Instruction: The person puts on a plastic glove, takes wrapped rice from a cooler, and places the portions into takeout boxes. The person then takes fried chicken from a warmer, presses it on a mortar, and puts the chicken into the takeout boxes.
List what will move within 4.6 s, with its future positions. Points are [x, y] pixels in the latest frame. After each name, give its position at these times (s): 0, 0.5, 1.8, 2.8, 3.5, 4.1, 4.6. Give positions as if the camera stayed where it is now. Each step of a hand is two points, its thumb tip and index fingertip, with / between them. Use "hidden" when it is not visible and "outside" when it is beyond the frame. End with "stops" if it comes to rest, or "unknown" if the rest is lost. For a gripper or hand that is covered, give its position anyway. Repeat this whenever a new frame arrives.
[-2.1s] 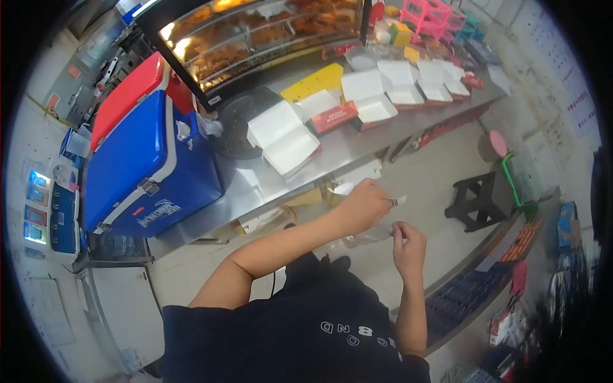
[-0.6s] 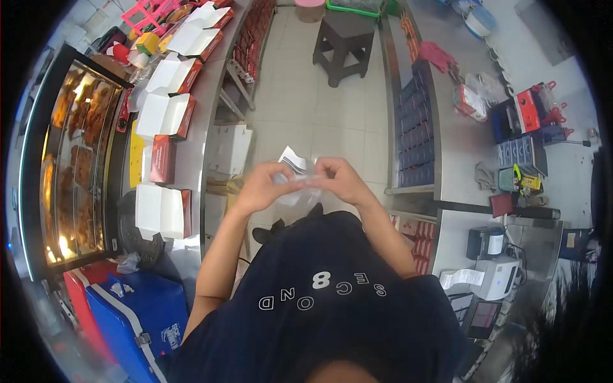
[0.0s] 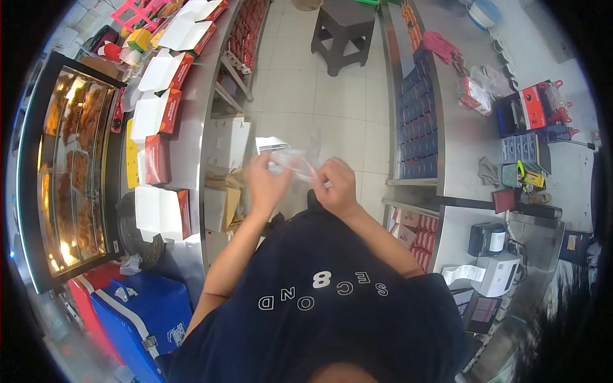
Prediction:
paper order receipt: [272, 148] [275, 147] [317, 154] [308, 140] [284, 146] [289, 151] hidden
left hand: [287, 160]/[278, 167] [283, 158]/[276, 167] [319, 172]/[311, 175] [318, 164]/[312, 163] [303, 167]/[297, 169] [298, 164]/[294, 168] [320, 175]/[317, 178]
right hand: [313, 172]/[325, 180] [306, 185]/[313, 179] [309, 166]/[306, 157] [341, 131]/[330, 117] [295, 139]/[308, 111] [298, 136]/[313, 123] [285, 127]/[296, 99]

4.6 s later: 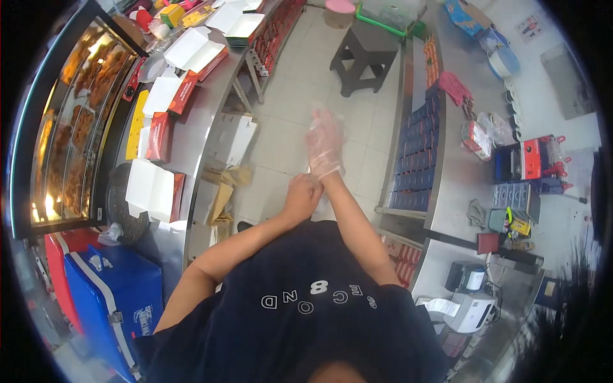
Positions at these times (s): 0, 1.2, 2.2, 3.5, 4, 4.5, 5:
paper order receipt: hidden [215, 111] [200, 47] [188, 341] outside outside outside
blue cooler lid: [91, 311] [91, 311] [91, 311] [94, 321] [92, 333] [80, 336] [80, 333]
left hand: [321, 186]/[317, 189] [214, 108]/[218, 115] [205, 45]/[195, 49] [190, 334]/[188, 335] [156, 380]/[156, 382] outside unknown
right hand: [299, 134]/[314, 110] [254, 28]/[267, 29] [245, 9]/[244, 15] [105, 320]/[100, 322] [93, 326]/[89, 334] [57, 304]/[52, 313] unknown

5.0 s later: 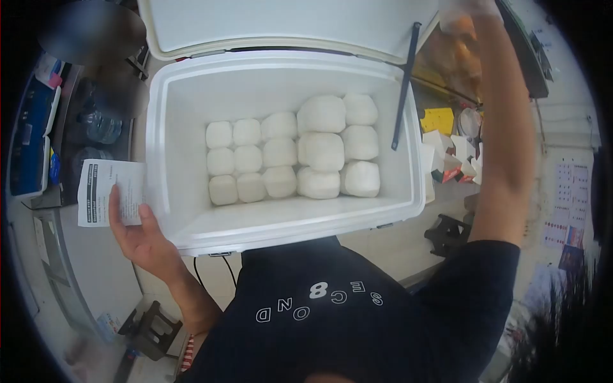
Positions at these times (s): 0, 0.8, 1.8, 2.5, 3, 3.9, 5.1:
paper order receipt: [104, 213] [122, 187] [127, 181] [125, 180] [128, 179] [127, 177] [173, 244]
blue cooler lid: [310, 51] [325, 14] stops
wrapped rice portion: [246, 132] [246, 132] [246, 132] [247, 132] [247, 152] [465, 169] [470, 165]
wrapped rice portion: [248, 159] [248, 159] [248, 159] [248, 159] [250, 164] [405, 154] [410, 188]

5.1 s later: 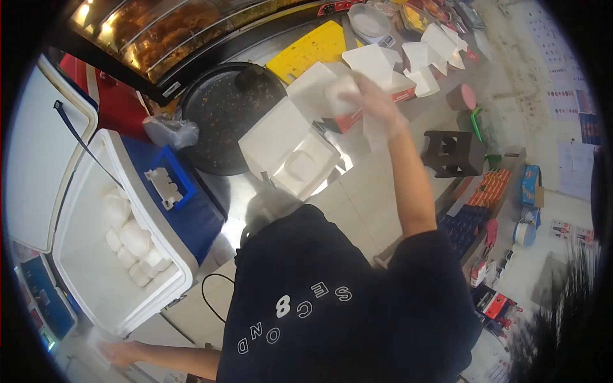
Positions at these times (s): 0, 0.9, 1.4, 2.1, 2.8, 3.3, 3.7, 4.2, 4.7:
paper order receipt: [101, 345] [93, 357] [81, 339] [81, 333] [82, 333] hidden hidden hidden [157, 280]
wrapped rice portion: [342, 96] [363, 123] hidden hidden hidden hidden [351, 127] stops
wrapped rice portion: [148, 267] [148, 267] [148, 267] [135, 273] [138, 276] [66, 281] [366, 118] [427, 101] [415, 75]
wrapped rice portion: [140, 275] [140, 275] [140, 275] [140, 275] [142, 282] [48, 245] [345, 108] [421, 100] hidden
left hand: [100, 343]/[98, 343] [93, 347]/[91, 351] [88, 329]/[80, 331] stops
right hand: [342, 102]/[342, 79] [354, 121]/[359, 107] [112, 305]/[106, 285] [139, 279]/[139, 271] [141, 279]/[136, 280] [70, 314]/[58, 257] unknown

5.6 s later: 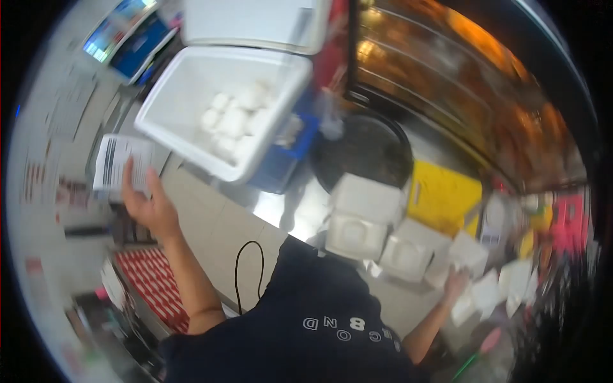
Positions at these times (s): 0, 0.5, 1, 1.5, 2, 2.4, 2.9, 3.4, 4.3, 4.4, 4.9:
paper order receipt: [124, 164] [118, 100] [132, 94] [134, 94] stops
wrapped rice portion: [216, 140] [216, 140] [211, 137] [198, 109] [187, 121] [179, 116] [179, 116] [179, 116] [181, 122] stops
wrapped rice portion: [211, 120] [211, 120] [211, 120] [211, 120] [211, 120] [212, 117] [216, 121] [197, 132] [192, 130] stops
wrapped rice portion: [220, 101] [220, 101] [220, 101] [220, 101] [220, 101] [220, 101] [220, 101] [220, 101] [187, 126] stops
left hand: [149, 169]/[130, 160] [136, 104]/[124, 99] [145, 101]/[138, 93] [147, 102]/[140, 93] [146, 101]/[141, 93] [145, 102]/[141, 94] stops
right hand: [453, 265]/[464, 263] [188, 97]/[189, 79] [210, 140]/[219, 133] [207, 117]/[223, 118] [200, 130]/[212, 128] [207, 126]/[219, 112] [208, 127]/[224, 117] [190, 127]/[204, 122] [182, 125]/[200, 117] [180, 124]/[196, 118] [178, 122]/[192, 130]

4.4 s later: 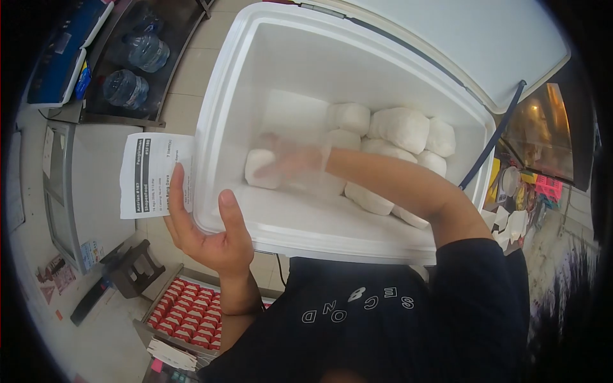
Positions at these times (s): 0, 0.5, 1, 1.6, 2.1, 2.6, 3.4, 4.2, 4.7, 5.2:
paper order receipt: [156, 175] [157, 177] [158, 181] [146, 183] [524, 259] [522, 255] [508, 201] [529, 228] [518, 238] hidden
wrapped rice portion: [271, 174] [271, 177] [276, 175] [378, 161] [493, 270] [481, 291] [507, 226] stops
wrapped rice portion: [270, 170] [273, 173] [281, 172] [410, 178] [491, 292] [481, 302] [513, 232] [510, 232] [511, 233] hidden
wrapped rice portion: [262, 169] [275, 169] [288, 171] [431, 200] [485, 305] [475, 310] [513, 235] [511, 234] [509, 239] [531, 240]
left hand: [219, 192]/[179, 167] [226, 196]/[176, 171] [226, 204]/[176, 175] [201, 185]/[165, 173] [506, 271]/[517, 259] [513, 264]/[518, 259] [505, 214]/[503, 211] [527, 233]/[525, 231] [517, 246]/[516, 242] [527, 244]/[530, 242]
right hand: [257, 172]/[261, 144] [258, 173]/[262, 167] [293, 180]/[275, 172] [431, 203]/[383, 159] [487, 308]/[489, 285] [479, 313]/[478, 300] [517, 232]/[512, 228] [512, 232]/[510, 228] [510, 237]/[509, 230] [532, 239]/[531, 234]

